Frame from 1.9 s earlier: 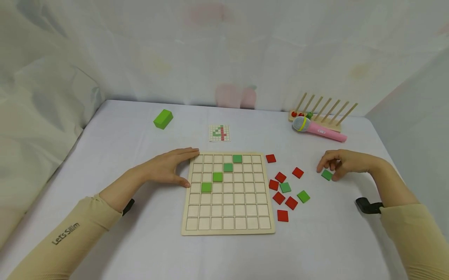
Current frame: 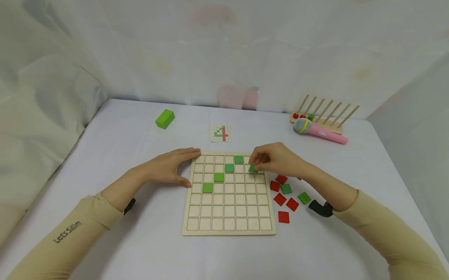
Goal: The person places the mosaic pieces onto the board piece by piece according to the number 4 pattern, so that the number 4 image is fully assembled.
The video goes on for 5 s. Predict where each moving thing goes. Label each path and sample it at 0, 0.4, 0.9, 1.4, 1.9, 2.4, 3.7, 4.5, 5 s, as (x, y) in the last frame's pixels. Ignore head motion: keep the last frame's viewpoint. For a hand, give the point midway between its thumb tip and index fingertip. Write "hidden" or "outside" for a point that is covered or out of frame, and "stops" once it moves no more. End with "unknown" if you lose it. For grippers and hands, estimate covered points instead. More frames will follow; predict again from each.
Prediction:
mint green square tile: (253, 169) (230, 178) (210, 182) (202, 189) (205, 196) stops
right hand: (248, 168) (224, 177) (205, 180) (195, 188) (199, 194) (201, 197) (235, 161) (284, 170) (296, 186)

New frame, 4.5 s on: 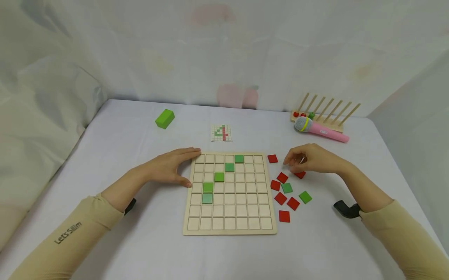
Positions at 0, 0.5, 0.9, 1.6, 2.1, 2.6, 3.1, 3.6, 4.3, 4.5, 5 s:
lime green square tile: (305, 197) (305, 197) (305, 197) (305, 197) (305, 197) (302, 193) (276, 189) (247, 192) (221, 190) (218, 190) (219, 194)
right hand: (284, 169) (297, 185) (300, 193) (300, 198) (302, 198) (301, 191) (272, 189) (242, 192) (215, 189) (211, 189) (213, 192)

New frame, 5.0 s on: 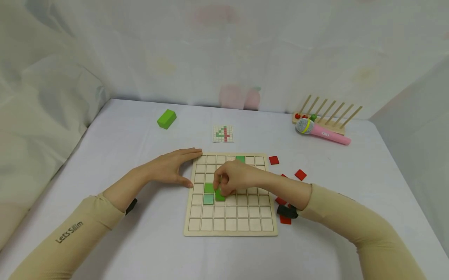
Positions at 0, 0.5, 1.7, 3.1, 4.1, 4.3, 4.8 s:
right hand: (214, 193) (215, 197) (234, 177) (285, 187) (283, 192) stops

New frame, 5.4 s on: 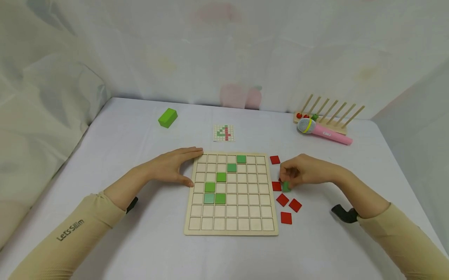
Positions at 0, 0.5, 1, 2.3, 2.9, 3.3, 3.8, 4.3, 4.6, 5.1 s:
mint green square tile: (286, 187) (270, 182) (250, 184) (231, 197) stops
right hand: (281, 186) (267, 182) (245, 183) (226, 194) (227, 197) (227, 197) (233, 184) (257, 157) (265, 154) (273, 157)

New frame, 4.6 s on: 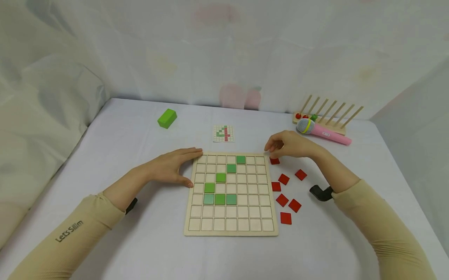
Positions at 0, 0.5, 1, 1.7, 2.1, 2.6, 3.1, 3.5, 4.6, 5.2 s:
red square tile: (274, 160) (274, 160) (274, 160) (274, 160) (275, 159) (276, 159) (269, 156) (259, 158) (241, 168) (242, 169)
right hand: (265, 154) (272, 157) (271, 160) (271, 161) (272, 161) (272, 158) (264, 155) (254, 157) (236, 165) (236, 166)

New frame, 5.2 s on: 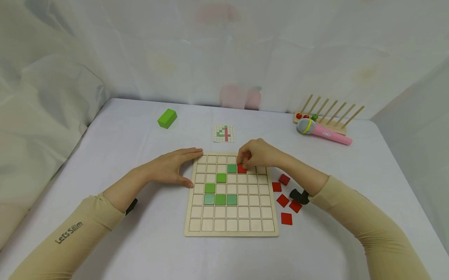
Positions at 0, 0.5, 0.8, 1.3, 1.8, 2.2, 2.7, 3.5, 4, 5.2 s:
red square tile: (284, 180) (284, 180) (284, 180) (284, 180) (284, 180) (284, 180) (284, 179) (284, 175) (282, 171) (248, 170)
right hand: (236, 166) (248, 161) (260, 165) (275, 171) (281, 177) (281, 179) (280, 180) (281, 175) (279, 170) (241, 169)

